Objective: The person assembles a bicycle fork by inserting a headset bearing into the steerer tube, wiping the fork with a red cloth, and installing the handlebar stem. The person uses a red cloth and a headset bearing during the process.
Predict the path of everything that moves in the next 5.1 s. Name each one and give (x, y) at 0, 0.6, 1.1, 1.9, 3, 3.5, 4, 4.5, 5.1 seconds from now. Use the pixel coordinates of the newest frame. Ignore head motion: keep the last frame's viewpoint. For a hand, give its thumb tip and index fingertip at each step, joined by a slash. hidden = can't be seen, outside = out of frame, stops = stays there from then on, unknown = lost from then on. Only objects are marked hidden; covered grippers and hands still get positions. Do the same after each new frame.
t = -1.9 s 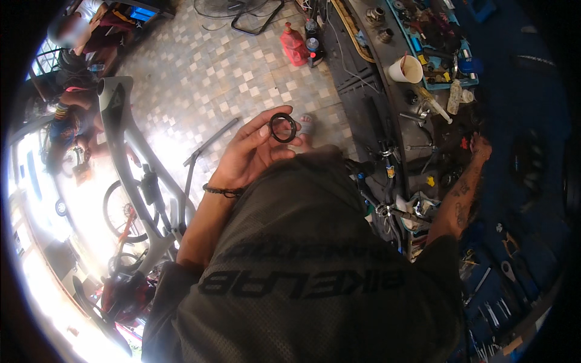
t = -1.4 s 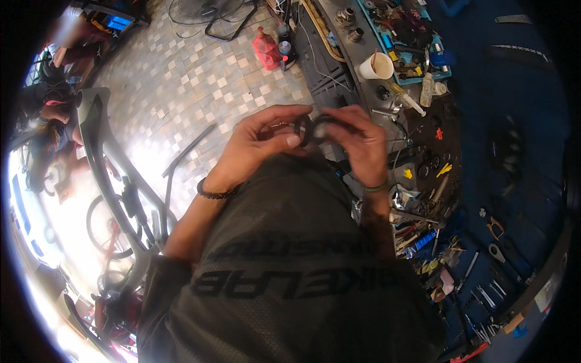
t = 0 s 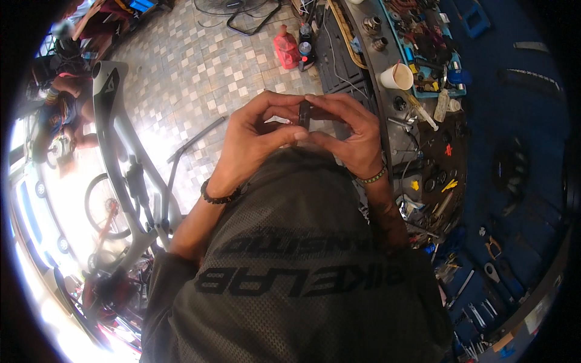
black headset cup ring: (302, 116) (291, 122) (288, 122) (262, 117) (266, 108) (264, 110) (287, 117) (322, 101) (294, 102)
thin dark headset ring: (308, 116) (302, 121) (299, 123) (444, 159) (437, 173) (440, 167) stops
silver headset bearing: hidden hidden hidden hidden hidden (450, 171) (455, 170) (334, 103) (294, 102)
left hand: (301, 132)/(299, 101) (285, 140)/(288, 102) (283, 140)/(285, 102) (241, 121)/(265, 92) (247, 106)/(272, 85) (247, 107)/(268, 84) (277, 111)/(296, 93) (314, 98)/(327, 90) (279, 101)/(294, 79)
right hand: (308, 137)/(309, 97) (296, 146)/(301, 99) (298, 145)/(305, 101) (429, 154)/(446, 151) (429, 174)/(439, 166) (447, 169)/(456, 164) (450, 166)/(460, 165) (329, 131)/(339, 101) (420, 120)/(430, 109)

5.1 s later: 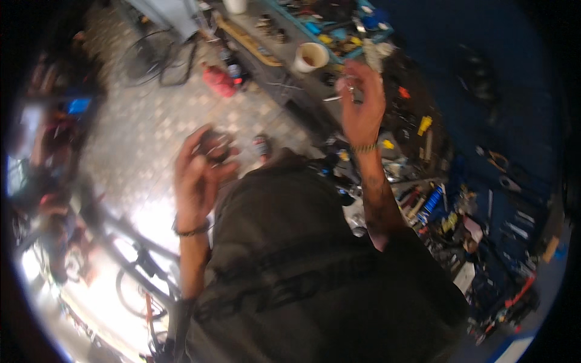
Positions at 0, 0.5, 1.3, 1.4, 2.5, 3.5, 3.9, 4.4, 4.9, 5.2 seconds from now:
black headset cup ring: (215, 148) (218, 159) (261, 143) (260, 143) (222, 140) (216, 149) (207, 157) (207, 164) (225, 149) (229, 153)
silver headset bearing: (215, 148) (218, 159) hidden hidden hidden hidden (207, 157) (207, 164) (226, 149) (231, 152)
black headset top cover: hidden (397, 98) (268, 140) (267, 140) (227, 139) (219, 150) (245, 127) (408, 91) (396, 83) (396, 83)
left hand: (197, 159)/(208, 126) (202, 172)/(216, 139) (263, 159)/(252, 125) (261, 159)/(250, 126) (223, 157)/(211, 126) (207, 166)/(207, 134) (188, 175)/(203, 137) (191, 175)/(205, 149) (211, 156)/(221, 142) (221, 161)/(224, 155)
right hand: (347, 88)/(352, 70) (392, 103)/(400, 91) (278, 162)/(265, 122) (275, 162)/(261, 123) (239, 155)/(219, 123) (230, 166)/(211, 128) (255, 145)/(241, 99) (404, 90)/(415, 84) (243, 151)/(241, 134) (234, 150)/(235, 140)

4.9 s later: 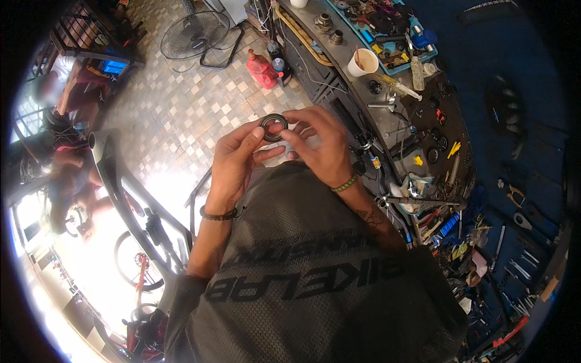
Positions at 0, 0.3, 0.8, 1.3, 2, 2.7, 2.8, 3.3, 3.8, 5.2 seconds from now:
black headset cup ring: (273, 127) (275, 132) (277, 130) (283, 125) (248, 124) (260, 123) (243, 119) (184, 142) (152, 137) (124, 271)
silver headset bearing: (274, 127) (277, 132) (280, 130) (288, 124) (433, 120) hidden hidden hidden hidden hidden
red cloth: hidden hidden hidden hidden hidden hidden hidden (161, 345) (136, 343) (163, 264)
left hand: (259, 130)/(270, 120) (266, 138)/(269, 134) (270, 135)/(270, 137) (279, 132)/(278, 130) (240, 130)/(245, 130) (226, 149)/(231, 151) (183, 188)/(192, 187) outside (135, 355)/(131, 356) (128, 268)/(125, 268)
right hand: (291, 132)/(293, 116) (281, 130)/(284, 121) (281, 130)/(287, 126) (291, 128)/(295, 120) (435, 119)/(439, 118) (264, 121)/(259, 119) (243, 122)/(238, 117) (173, 138)/(177, 143) (137, 131)/(150, 138) (130, 264)/(117, 274)

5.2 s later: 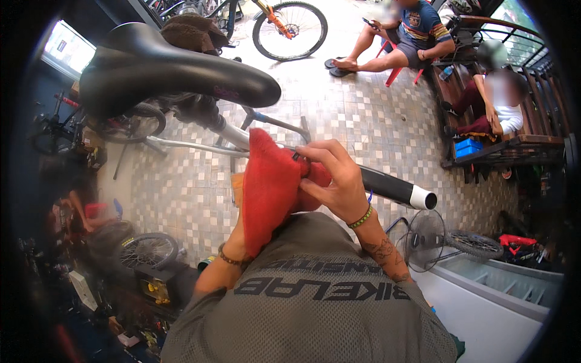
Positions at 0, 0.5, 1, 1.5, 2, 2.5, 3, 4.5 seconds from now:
black headset cup ring: (301, 163) (306, 148) (351, 170) (356, 160) (362, 152) (368, 166) (360, 157) (362, 164)
red cloth: (272, 186) (279, 168) (310, 178) (321, 181) (324, 170) (323, 164) (324, 166) (315, 170)
left hand: (300, 177)/(302, 161) (295, 176)/(291, 149) (338, 190)/(337, 164) (346, 193)/(352, 169) (354, 175)/(352, 150) (355, 175)/(355, 159) (347, 169)/(349, 157) (328, 175)/(328, 155)
right hand: (301, 182)/(305, 149) (358, 191)/(351, 176) (356, 173)/(366, 161) (359, 163)/(368, 152) (364, 154)/(371, 155) (366, 159)/(373, 157) (364, 160)/(369, 159) (362, 156)/(363, 157)

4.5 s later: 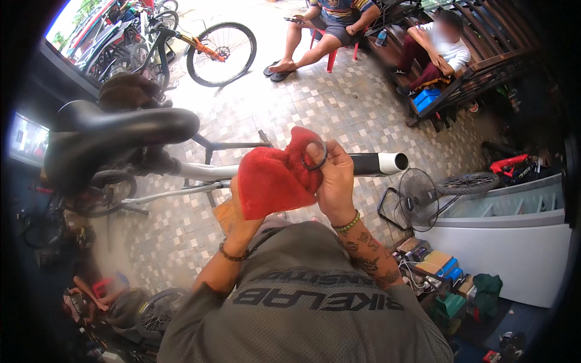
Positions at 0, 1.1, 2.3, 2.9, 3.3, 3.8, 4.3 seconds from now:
black headset cup ring: (314, 154) (319, 194) hidden hidden hidden hidden hidden
red cloth: (277, 177) (241, 172) hidden hidden hidden hidden hidden
left hand: (286, 177)/(280, 159) (232, 145)/(226, 136) (358, 291)/(355, 286) (332, 317)/(332, 315) (327, 312)/(327, 313) (320, 312)/(321, 312) outside
right hand: (311, 147)/(313, 148) (327, 205)/(322, 179) (300, 350)/(297, 340) outside outside outside outside

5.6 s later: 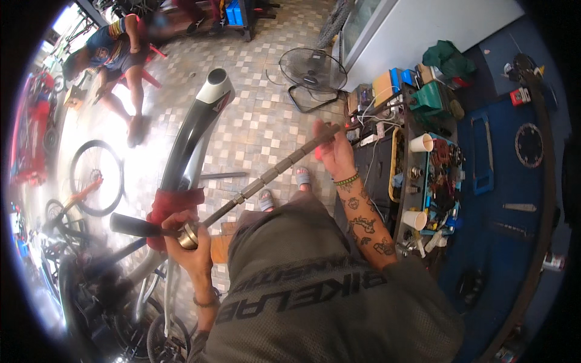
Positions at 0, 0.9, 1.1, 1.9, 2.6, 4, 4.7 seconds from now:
long metal headset press with T-handle: (250, 189) (353, 74) (338, 57) (110, 35) (141, 35) (168, 20) (182, 19)
left hand: (200, 225)/(182, 216) (239, 185)/(242, 164) (203, 176)/(189, 160) unknown
right hand: (337, 125)/(329, 125) (387, 31)/(346, 10) (370, 26)/(339, 11) (323, 124)/(318, 119) (355, 126)/(351, 122) (228, 65)/(226, 68) (221, 110)/(207, 87)

